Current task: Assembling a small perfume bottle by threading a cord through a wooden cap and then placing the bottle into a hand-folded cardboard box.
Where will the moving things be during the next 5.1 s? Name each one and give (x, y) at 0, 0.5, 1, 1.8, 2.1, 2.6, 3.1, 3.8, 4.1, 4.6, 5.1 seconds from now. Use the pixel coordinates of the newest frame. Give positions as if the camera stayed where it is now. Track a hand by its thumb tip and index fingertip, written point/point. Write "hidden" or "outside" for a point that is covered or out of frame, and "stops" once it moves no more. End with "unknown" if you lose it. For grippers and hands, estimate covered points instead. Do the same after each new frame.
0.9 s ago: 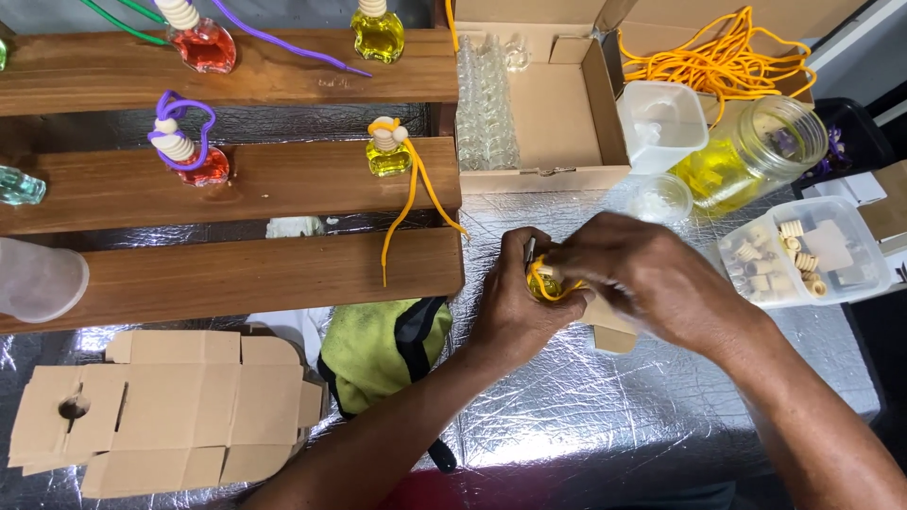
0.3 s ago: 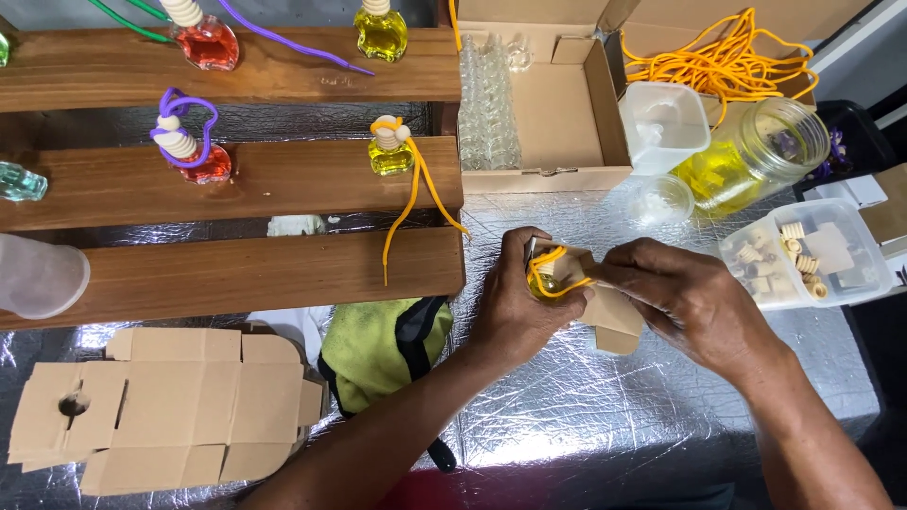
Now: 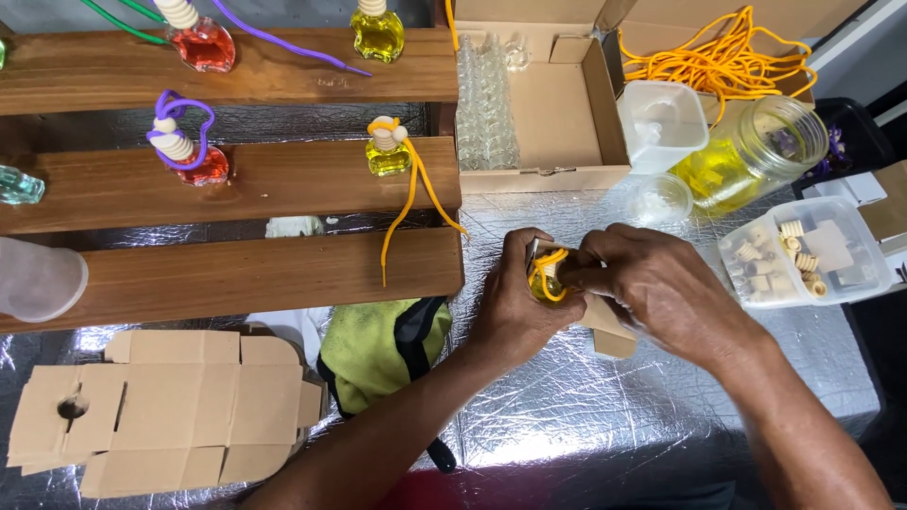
small folding cardboard box, white outside: (570, 283) (565, 288) (567, 291) (573, 279) (578, 282) (567, 282) (584, 290) stops
left hand: (579, 306)/(549, 245) (585, 311)/(554, 248) (580, 306)/(552, 247) (573, 282)/(545, 241) (577, 284)/(541, 238) (569, 289)/(552, 240) (578, 299)/(554, 249) (588, 300)/(554, 250) (583, 302)/(559, 251) (575, 283)/(561, 246) (573, 283)/(562, 246)
right hand: (584, 291)/(561, 282) (552, 294)/(539, 277) (548, 289)/(551, 301) (651, 296)/(664, 261) (642, 292)/(666, 260) (553, 366)/(587, 237) (557, 344)/(606, 257) (563, 348)/(619, 263) (557, 346)/(597, 259) (571, 338)/(607, 244) (567, 334)/(601, 244)

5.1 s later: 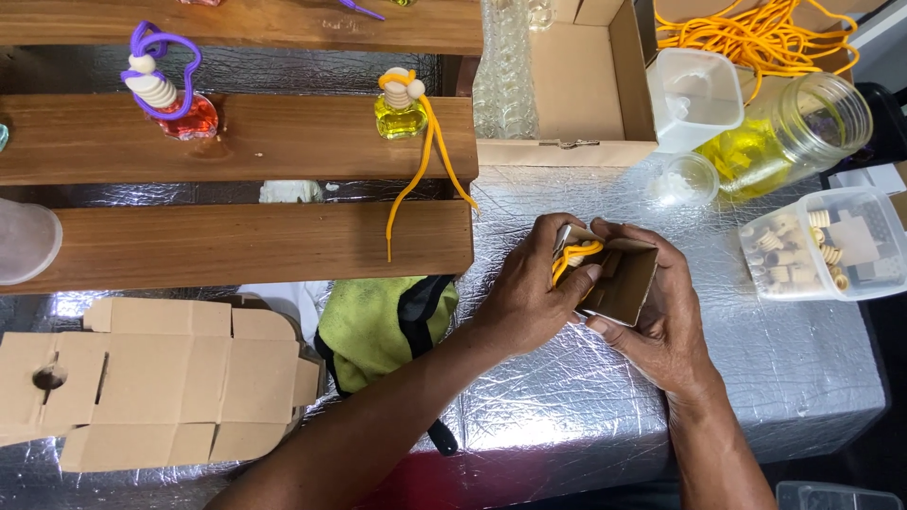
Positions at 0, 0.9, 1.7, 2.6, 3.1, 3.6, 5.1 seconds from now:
yellow perfume bottle with orange cord: (574, 261) (588, 269) (596, 279) (588, 277) hidden hidden hidden
left hand: (589, 267)/(578, 227) (584, 293)/(572, 198) (589, 261)/(580, 194) (582, 240)/(595, 191) (581, 242)/(585, 190) (580, 242)/(586, 193) (586, 245)/(593, 241)
right hand: (582, 321)/(625, 227) (596, 310)/(643, 208) (606, 311)/(654, 209) (577, 303)/(606, 245) (587, 306)/(602, 248) (585, 302)/(597, 260) (572, 302)/(627, 230)

